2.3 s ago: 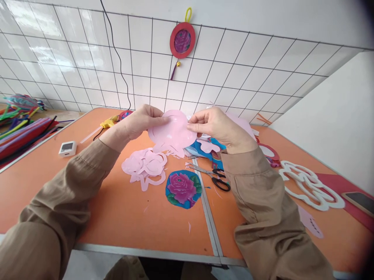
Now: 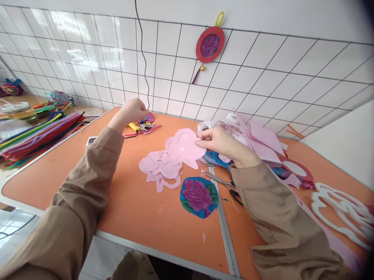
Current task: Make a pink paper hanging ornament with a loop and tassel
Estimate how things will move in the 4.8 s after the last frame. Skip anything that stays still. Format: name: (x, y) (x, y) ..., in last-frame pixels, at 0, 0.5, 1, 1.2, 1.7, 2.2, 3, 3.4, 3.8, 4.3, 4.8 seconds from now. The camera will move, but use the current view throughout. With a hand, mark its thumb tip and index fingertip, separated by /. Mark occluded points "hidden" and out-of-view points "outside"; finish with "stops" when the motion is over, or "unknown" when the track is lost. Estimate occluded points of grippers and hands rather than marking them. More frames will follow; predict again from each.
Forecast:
solid pink flower-shaped paper: (186, 145) (174, 164) (173, 153) (174, 146) (190, 158) (190, 133) (190, 138) (188, 132) (167, 117) (168, 120) (179, 130)
pink paper outline frame: (185, 148) (174, 167) (173, 156) (175, 149) (191, 164) (190, 151) (189, 140) (183, 167) (183, 167) (174, 171) (182, 153)
right hand: (189, 144)/(203, 147) (182, 162)/(186, 162) (183, 157)/(184, 153) (183, 154)/(184, 149) (181, 149)/(180, 148) (187, 144)/(189, 145) (198, 127)/(202, 129) (200, 121)/(203, 122) (183, 153)/(184, 155) (180, 159)/(181, 162) (179, 141)/(189, 144)

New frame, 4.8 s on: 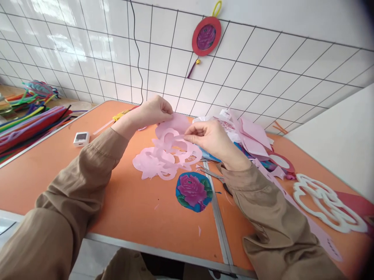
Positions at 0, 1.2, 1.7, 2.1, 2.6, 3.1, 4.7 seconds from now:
solid pink flower-shaped paper: (174, 125) (185, 135) (187, 137) (187, 136) (191, 130) (190, 130) (193, 123)
pink paper outline frame: (178, 149) (184, 137) (190, 139) (190, 137) (196, 132) (194, 132) (197, 126)
left hand: (170, 122)/(166, 122) (182, 119)/(182, 124) (186, 120)/(185, 127) (189, 122)/(185, 129) (189, 118)/(185, 123) (191, 117)/(186, 122) unknown
right hand: (175, 137)/(185, 140) (191, 121)/(197, 127) (192, 121)/(199, 126) (191, 119)/(200, 124) (206, 110)/(205, 119) (197, 120)/(201, 121) (202, 117)/(208, 119)

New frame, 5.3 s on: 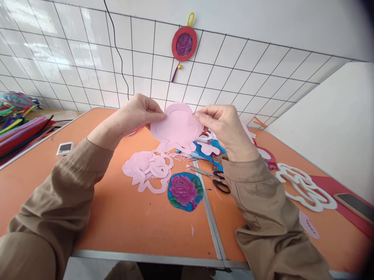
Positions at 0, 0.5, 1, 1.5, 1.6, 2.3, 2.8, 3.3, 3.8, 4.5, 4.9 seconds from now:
solid pink flower-shaped paper: (176, 125) (176, 124) (175, 123) (174, 123) (175, 121) (184, 102) (183, 103) (179, 105) (178, 105) (177, 108) (179, 105)
pink paper outline frame: (176, 128) (176, 127) (175, 125) (174, 125) (175, 124) (184, 104) (183, 105) (178, 108) (178, 107) (177, 109) (178, 107)
right hand: (187, 115)/(193, 122) (188, 114)/(196, 123) (187, 124)/(193, 122) (186, 122)/(194, 125) (187, 120)/(194, 123) (198, 107)/(202, 111) (197, 108)/(200, 112) (190, 108)/(196, 117) (189, 108)/(195, 119) (187, 109)/(194, 120) (191, 108)/(196, 117)

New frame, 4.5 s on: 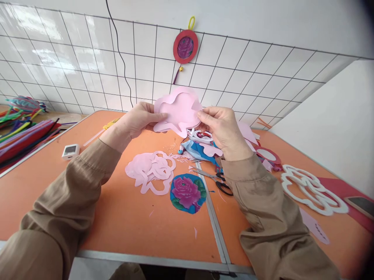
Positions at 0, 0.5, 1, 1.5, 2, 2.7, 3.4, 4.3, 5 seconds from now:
solid pink flower-shaped paper: (178, 110) (180, 107) (182, 109) (179, 116) (173, 117) (176, 131) (179, 133) (177, 130) (174, 122)
pink paper outline frame: (178, 111) (180, 108) (182, 111) (179, 117) (173, 119) (176, 133) (179, 135) (177, 132) (174, 125)
left hand: (171, 116)/(165, 119) (172, 100)/(168, 109) (172, 133)/(165, 129) (169, 123)/(164, 126) (161, 94)/(160, 105) (174, 116)/(156, 124) (180, 120)/(164, 128) (174, 117)/(155, 123) (172, 110)/(156, 116)
right hand: (188, 111)/(195, 121) (192, 109)/(198, 119) (191, 109)/(198, 122) (185, 116)/(192, 126) (184, 118)/(193, 125) (183, 116)/(188, 125) (187, 118)/(191, 125) (197, 101)/(199, 125) (185, 126)/(198, 132)

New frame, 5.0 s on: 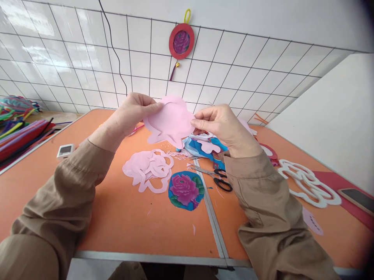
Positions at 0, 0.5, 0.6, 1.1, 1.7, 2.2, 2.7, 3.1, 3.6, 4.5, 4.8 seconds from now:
solid pink flower-shaped paper: (170, 120) (172, 116) (174, 114) (177, 112) (176, 112) (176, 113) (179, 116) (178, 117) (178, 117) (177, 121) (174, 115)
pink paper outline frame: (170, 122) (173, 119) (174, 116) (177, 114) (176, 115) (176, 116) (179, 118) (178, 120) (178, 119) (177, 123) (174, 117)
right hand: (181, 123)/(194, 129) (184, 120)/(194, 124) (186, 118)/(195, 122) (189, 116)/(196, 120) (188, 116)/(195, 121) (187, 114)/(197, 125) (186, 113)/(202, 124) (187, 114)/(201, 124) (184, 112)/(200, 124) (186, 116)/(196, 125) unknown

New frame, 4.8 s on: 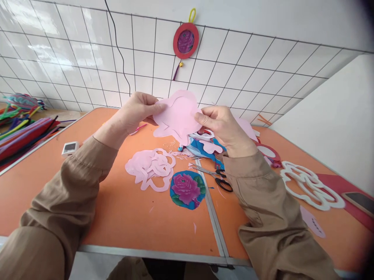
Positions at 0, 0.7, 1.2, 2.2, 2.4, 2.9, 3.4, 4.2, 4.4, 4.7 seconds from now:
solid pink flower-shaped paper: (178, 114) (176, 111) (175, 112) (177, 120) (178, 120) (176, 123) stops
pink paper outline frame: (178, 117) (176, 113) (175, 114) (177, 123) (178, 122) (176, 125) stops
left hand: (170, 108)/(160, 112) (166, 105)/(158, 109) (168, 107)/(157, 110) (173, 111)/(158, 118) (174, 111)/(158, 119) (181, 113)/(154, 118) (175, 113)/(152, 117) (156, 76)/(162, 106) (169, 96)/(159, 114) (173, 114)/(156, 119)

